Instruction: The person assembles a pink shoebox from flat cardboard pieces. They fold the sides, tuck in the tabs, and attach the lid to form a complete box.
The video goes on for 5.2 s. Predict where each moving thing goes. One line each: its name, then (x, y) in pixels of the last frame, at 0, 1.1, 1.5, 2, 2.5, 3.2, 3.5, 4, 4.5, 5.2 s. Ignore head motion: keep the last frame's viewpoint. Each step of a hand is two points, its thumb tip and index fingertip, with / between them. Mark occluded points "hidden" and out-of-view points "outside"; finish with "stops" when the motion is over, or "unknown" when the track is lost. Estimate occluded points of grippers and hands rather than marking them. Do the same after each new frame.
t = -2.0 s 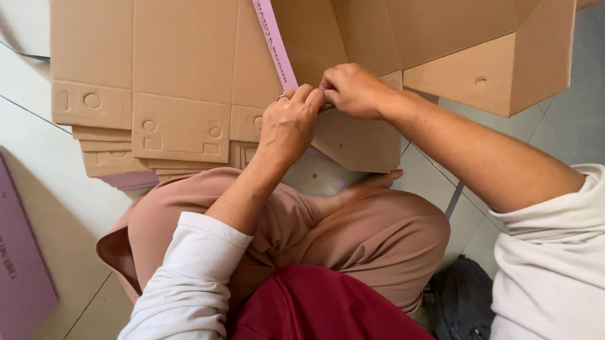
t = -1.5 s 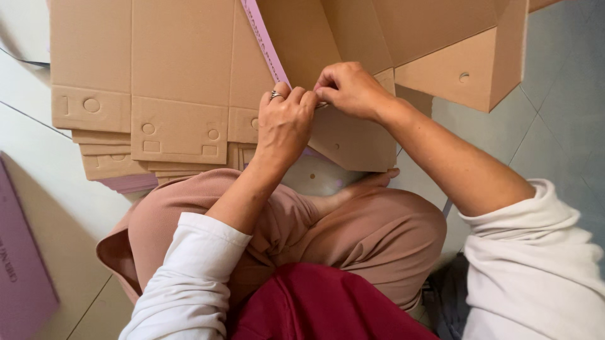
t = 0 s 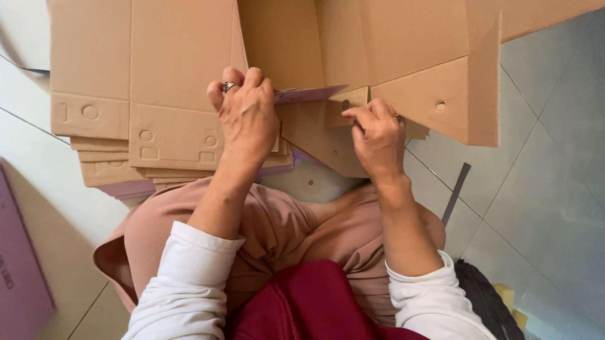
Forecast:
pink cardboard shoebox: (340, 42) (320, 33) (325, 38) (332, 50) (332, 44) (311, 42) (310, 41) (318, 45) (324, 47) (321, 50)
left hand: (259, 101)/(265, 98) (246, 102)/(236, 98) (229, 134)/(223, 122) (246, 161)/(249, 151) (268, 153)/(267, 150) (292, 142)/(316, 122) (299, 125)/(298, 113) (316, 111)/(314, 108) (304, 113)/(304, 112) (310, 104)/(312, 103)
right hand: (357, 123)/(346, 114) (338, 130)/(329, 117) (337, 147)/(357, 126) (354, 109)/(382, 113) (364, 105)/(415, 79) (347, 107)/(369, 88) (336, 105)/(345, 87) (331, 115)/(327, 112) (315, 125)/(309, 127) (332, 127)/(330, 129)

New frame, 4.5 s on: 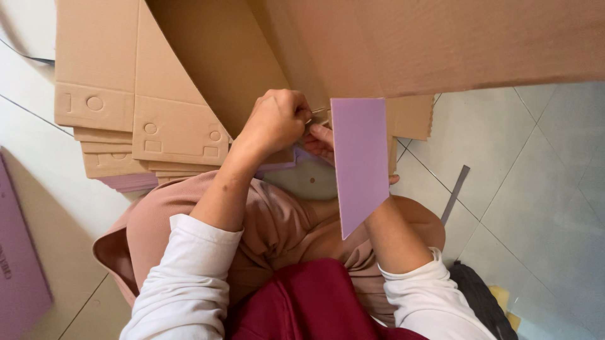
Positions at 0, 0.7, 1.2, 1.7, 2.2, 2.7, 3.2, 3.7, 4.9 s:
pink cardboard shoebox: (326, 47) (322, 51) (323, 51) (314, 50) (314, 51) (310, 50) (296, 49) (300, 51) (301, 41)
left hand: (305, 113)/(304, 111) (311, 103)/(312, 103) (306, 104)/(313, 103) (317, 97)/(319, 99) (313, 98)/(312, 101) (316, 99)/(318, 99) (317, 102)/(317, 97) (320, 104)/(319, 102) (306, 101)/(321, 95)
right hand: (315, 125)/(309, 127) (332, 127)/(330, 129) (330, 126)/(330, 126) (329, 119)/(327, 117) (325, 120)/(330, 122) (325, 117)/(321, 116) (324, 116)/(321, 114) (324, 115)/(321, 113) (328, 109)/(326, 107)

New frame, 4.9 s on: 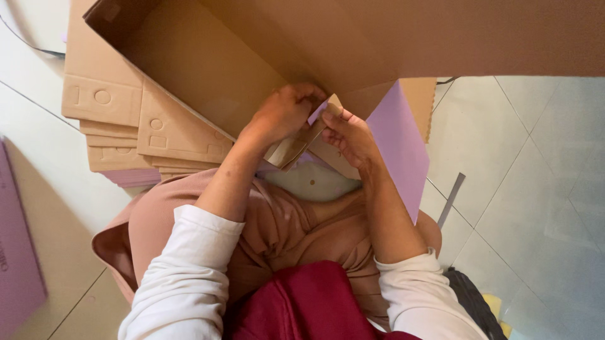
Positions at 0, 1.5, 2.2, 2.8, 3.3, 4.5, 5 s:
pink cardboard shoebox: (302, 47) (303, 49) (313, 50) (312, 54) (309, 55) (312, 50) (323, 45)
left hand: (305, 106)/(320, 101) (323, 117)/(312, 115) (305, 76)/(303, 75) (321, 111)/(326, 111) (319, 109)/(327, 106) (336, 115)/(329, 113) (323, 107)/(317, 103)
right hand: (327, 115)/(324, 113) (330, 117)/(326, 111) (338, 120)/(334, 115) (339, 117)/(339, 105) (339, 120)/(334, 115) (341, 116)/(337, 110) (331, 121)/(327, 97)

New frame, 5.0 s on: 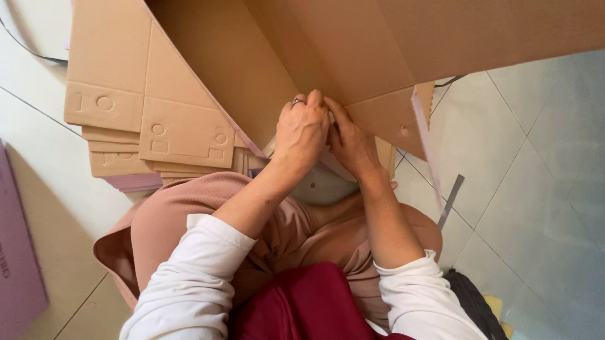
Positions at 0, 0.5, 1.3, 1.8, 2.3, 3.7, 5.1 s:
pink cardboard shoebox: (321, 49) (325, 42) (324, 44) (327, 38) (342, 39) (248, 66) (296, 27)
left hand: (322, 111)/(316, 106) (301, 106)/(301, 109) (320, 124)/(321, 124) (254, 71)/(197, 18) (268, 78)/(239, 6) (178, 37)/(170, 8) (245, 73)/(236, 29)
right hand: (330, 124)/(326, 101) (354, 122)/(368, 94) (354, 110)/(354, 109) (339, 136)/(367, 89) (361, 110)/(383, 89) (312, 140)/(317, 90) (272, 152)/(278, 106)

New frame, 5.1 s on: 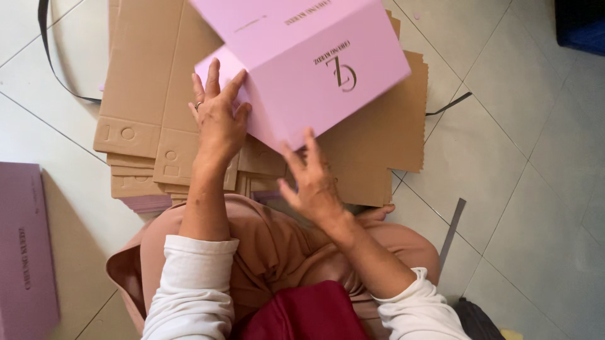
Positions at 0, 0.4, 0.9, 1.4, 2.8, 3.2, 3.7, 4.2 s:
pink cardboard shoebox: (302, 66) (350, 115) (352, 104) (328, 108) (381, 88) (376, 67) (303, 102) (306, 112)
left hand: (255, 107)/(248, 69) (284, 123)/(263, 80) (277, 117)/(261, 92) (262, 102)/(240, 86) (312, 142)/(269, 53) (338, 159)/(312, 75) (237, 87)/(228, 81) (223, 79)/(221, 69)
right hand: (280, 180)/(286, 136) (406, 124)/(470, 102) (398, 130)/(419, 125) (374, 125)/(373, 124) (414, 133)/(420, 109) (340, 173)/(389, 111) (387, 138)/(379, 135) (444, 120)/(446, 102)

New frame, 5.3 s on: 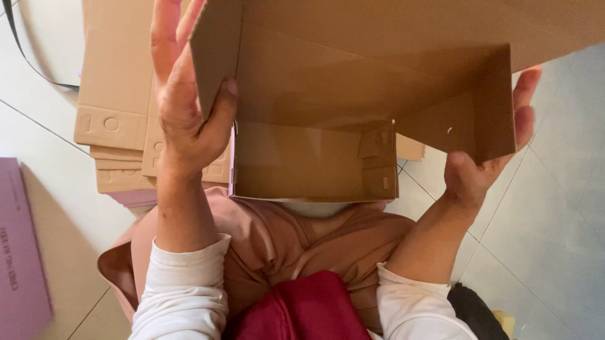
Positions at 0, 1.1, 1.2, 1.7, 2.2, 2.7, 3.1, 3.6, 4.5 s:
pink cardboard shoebox: (326, 104) (329, 99) (328, 99) (336, 95) (349, 86) (345, 91) (348, 94) (358, 89) (345, 92)
left hand: (225, 78)/(206, 36) (218, 73)/(189, 38) (215, 73)/(191, 48) (215, 89)/(192, 71) (242, 83)/(233, 68) (255, 87)/(255, 77) (272, 83)/(272, 84) (268, 92)/(268, 86) (252, 121)/(259, 83)
right hand: (465, 162)/(500, 102) (472, 125)/(463, 119) (471, 123)/(465, 118) (450, 141)/(453, 119) (381, 146)/(399, 104) (359, 39)/outside (353, 92)/(348, 77) (474, 115)/(494, 103) (474, 143)/(472, 78)

